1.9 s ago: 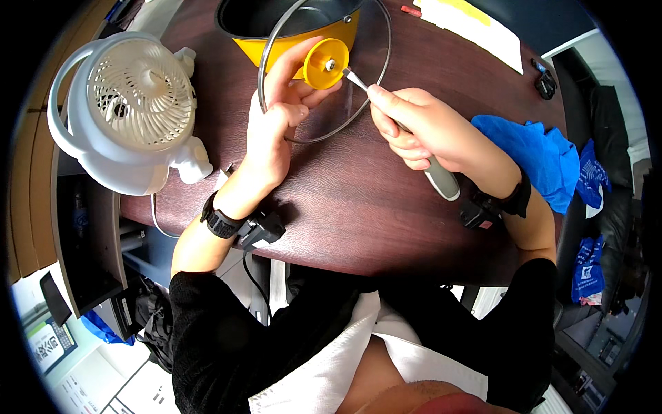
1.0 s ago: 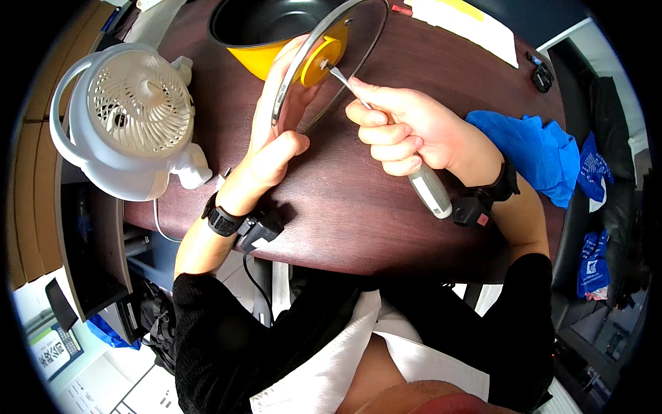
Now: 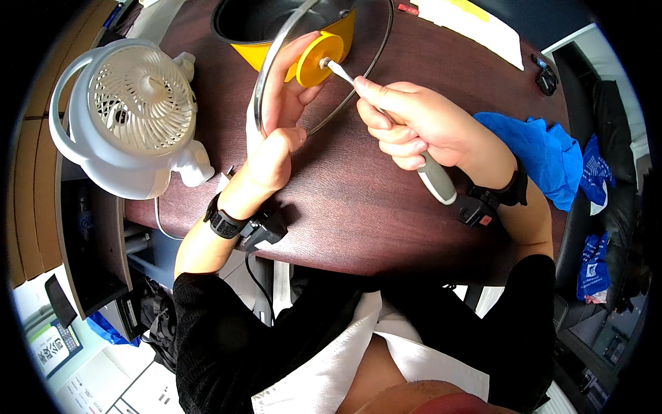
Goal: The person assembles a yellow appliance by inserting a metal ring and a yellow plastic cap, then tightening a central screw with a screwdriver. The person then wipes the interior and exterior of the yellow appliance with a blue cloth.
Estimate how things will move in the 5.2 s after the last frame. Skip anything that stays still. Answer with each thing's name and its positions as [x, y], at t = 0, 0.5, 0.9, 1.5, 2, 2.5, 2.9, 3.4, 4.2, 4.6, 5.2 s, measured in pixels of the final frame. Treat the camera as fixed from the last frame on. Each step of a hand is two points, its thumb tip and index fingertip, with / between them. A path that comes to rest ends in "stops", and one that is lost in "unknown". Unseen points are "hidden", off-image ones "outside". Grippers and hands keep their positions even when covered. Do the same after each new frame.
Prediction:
glass pot lid with yellow knob: [322, 60] [319, 58] [316, 61] [318, 63] [341, 82] [349, 89] [349, 86] [345, 81] [334, 81] [334, 88] [328, 94]
gray-handled screwdriver: [403, 137] [387, 92] [417, 91] [407, 130] [463, 108] [460, 117] [456, 130] stops
small metal screw: [325, 63] [320, 60] [323, 64] [323, 65] [346, 81] [358, 89] [358, 87] hidden hidden [346, 87] hidden
small white washer: [324, 63] [322, 64] [320, 64] [322, 65] [345, 81] [357, 89] hidden hidden hidden hidden hidden
left hand: [306, 132]/[306, 33] [301, 140]/[304, 33] [294, 138]/[304, 33] [297, 127]/[306, 34] [292, 90]/[342, 56] [313, 114]/[347, 61] [335, 141]/[347, 62] [337, 153]/[347, 66] [329, 140]/[334, 63] [320, 143]/[331, 59] [329, 154]/[330, 60]
right hand: [360, 80]/[390, 126] [347, 80]/[370, 103] [356, 85]/[380, 84] [362, 82]/[388, 126] [445, 100]/[459, 111] [367, 98]/[374, 82] [360, 94]/[370, 86] [360, 92]/[368, 94] [342, 95]/[353, 85] [343, 98]/[358, 89] [337, 96]/[351, 95]

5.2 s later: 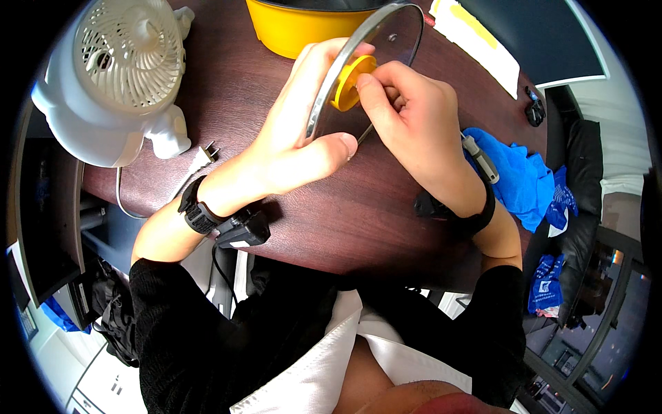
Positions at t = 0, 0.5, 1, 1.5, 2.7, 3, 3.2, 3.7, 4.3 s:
glass pot lid with yellow knob: [356, 81] [345, 75] [350, 80] [344, 77] [347, 93] [344, 128] [349, 110] [348, 92] [353, 73]
small metal screw: hidden hidden hidden [355, 74] [357, 92] [359, 103] [360, 110] [355, 90] hidden
small white washer: hidden hidden hidden hidden [356, 92] [358, 103] [359, 110] [354, 90] hidden
left hand: [341, 144]/[364, 47] [324, 130]/[353, 36] [331, 126]/[360, 46] [306, 74]/[360, 38] [322, 52]/[370, 65] [346, 56]/[384, 109] [332, 44]/[378, 77] [319, 49]/[370, 61] [335, 69]/[372, 48]
right hand: [356, 86]/[368, 88] [346, 86]/[365, 89] [350, 84]/[368, 88] [348, 83]/[362, 78] [350, 107]/[365, 92] [360, 139]/[361, 120] [358, 122]/[369, 103] [353, 100]/[359, 81] [347, 86]/[362, 84]

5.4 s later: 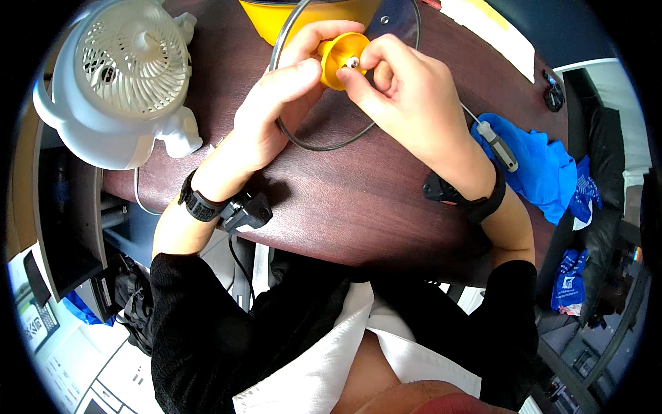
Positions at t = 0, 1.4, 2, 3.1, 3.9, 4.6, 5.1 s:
glass pot lid with yellow knob: [344, 62] [347, 63] [348, 65] [323, 44] [323, 40] stops
gray-handled screwdriver: [487, 132] [487, 132] [487, 132] [466, 128] [422, 135] [445, 101] [431, 128]
small metal screw: [354, 63] [353, 63] [352, 67] [333, 44] stops
small white washer: [352, 63] [351, 63] [351, 67] [332, 44] [328, 41] stops
left hand: [304, 60]/[360, 27] [303, 56]/[359, 27] [311, 56]/[362, 29] [269, 51]/[334, 9] [287, 66]/[329, 6] [305, 74]/[324, 5] [296, 72]/[325, 1]
right hand: [350, 80]/[366, 66] [353, 76]/[367, 64] [353, 76]/[362, 63] [484, 124]/[454, 152] [438, 121]/[419, 161] [436, 113]/[451, 91] [447, 114]/[425, 154]

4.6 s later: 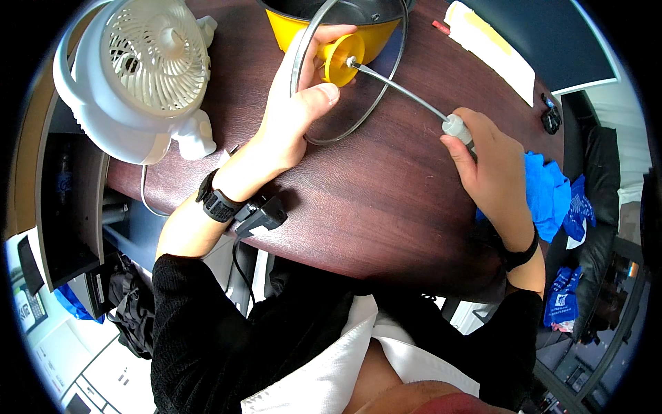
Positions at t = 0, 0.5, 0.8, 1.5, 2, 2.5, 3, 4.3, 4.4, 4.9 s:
glass pot lid with yellow knob: [344, 60] [347, 59] [346, 61] [347, 62] [347, 62] [348, 62] [349, 63] [369, 90] stops
gray-handled screwdriver: [451, 124] [438, 149] [431, 150] [436, 145] [439, 141] [444, 127] [485, 126] [469, 136] stops
small metal screw: [352, 63] [354, 61] [353, 64] [352, 64] [352, 63] [351, 63] [357, 64] [377, 96] stops
small white washer: [350, 63] [353, 61] [352, 64] [354, 64] [354, 63] [353, 63] [356, 64] [376, 96] stops
left hand: [331, 92]/[349, 27] [327, 89]/[351, 23] [335, 98]/[352, 27] [319, 82]/[347, 27] [319, 83]/[349, 25] [330, 92]/[349, 30] [299, 62]/[353, 28] [357, 100]/[378, 62] [356, 100]/[378, 62] [365, 114]/[382, 63]
right hand: [442, 135]/[456, 115] [452, 136]/[430, 173] [441, 138]/[421, 170] [444, 142]/[420, 158] [448, 135]/[422, 156] [437, 138]/[439, 126] [478, 126]/[479, 137] [377, 104]/[388, 97] [377, 103]/[388, 96] [380, 102]/[393, 100]

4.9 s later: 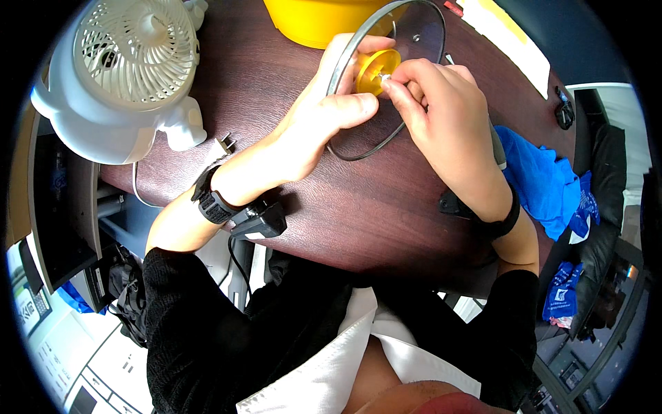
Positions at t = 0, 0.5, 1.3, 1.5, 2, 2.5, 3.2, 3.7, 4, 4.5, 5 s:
glass pot lid with yellow knob: [380, 75] [378, 77] [382, 83] [383, 84] [379, 88] [378, 91] [383, 97] stops
small metal screw: [386, 79] [383, 81] [388, 86] [392, 88] [390, 90] [391, 90] [395, 101] stops
small white washer: [385, 79] [386, 81] [387, 86] [390, 88] [389, 90] [390, 90] [394, 101] stops
left hand: [369, 102]/[389, 43] [360, 119]/[388, 44] [334, 59]/[399, 49] [327, 42]/[399, 47] [330, 57]/[398, 52] [330, 54]/[402, 55] [332, 54]/[408, 60] [331, 47]/[407, 61] [328, 45]/[408, 60] [333, 49]/[409, 63] [334, 52]/[407, 63]
right hand: [386, 86]/[401, 84] [385, 85]/[394, 84] [395, 89]/[402, 87] [401, 91]/[408, 88] [397, 95]/[408, 93] [397, 98]/[404, 86] [398, 105]/[408, 95] [401, 107]/[410, 96] [399, 105]/[411, 96] [401, 105]/[404, 93] [405, 103]/[411, 94]

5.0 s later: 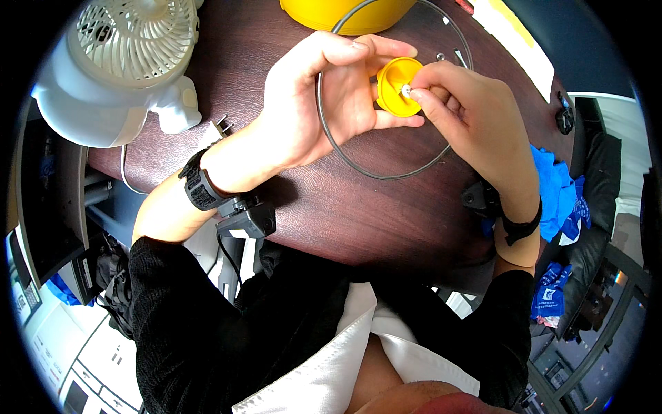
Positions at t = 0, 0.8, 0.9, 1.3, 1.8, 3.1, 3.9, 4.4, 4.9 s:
small metal screw: [408, 92] [402, 92] [403, 92] [402, 92] [402, 90] [473, 221] [473, 221] [473, 221] hidden
small white washer: [407, 92] [402, 92] [403, 92] [401, 91] [402, 90] [459, 167] [459, 167] [437, 133] [406, 95]
left hand: [352, 34]/[425, 54] [363, 51]/[424, 57] [365, 53]/[425, 58] [357, 42]/[424, 56] [357, 39]/[422, 55] [357, 44]/[424, 55] [326, 20]/[390, 35] [342, 21]/[410, 53] [359, 28]/[421, 57]
right hand: [417, 95]/[423, 86] [409, 98]/[418, 83] [409, 99]/[416, 82] [408, 100]/[413, 81] [404, 102]/[411, 81] [410, 98]/[415, 81] [487, 173]/[490, 172] [482, 188]/[485, 187] [414, 94]/[415, 91]

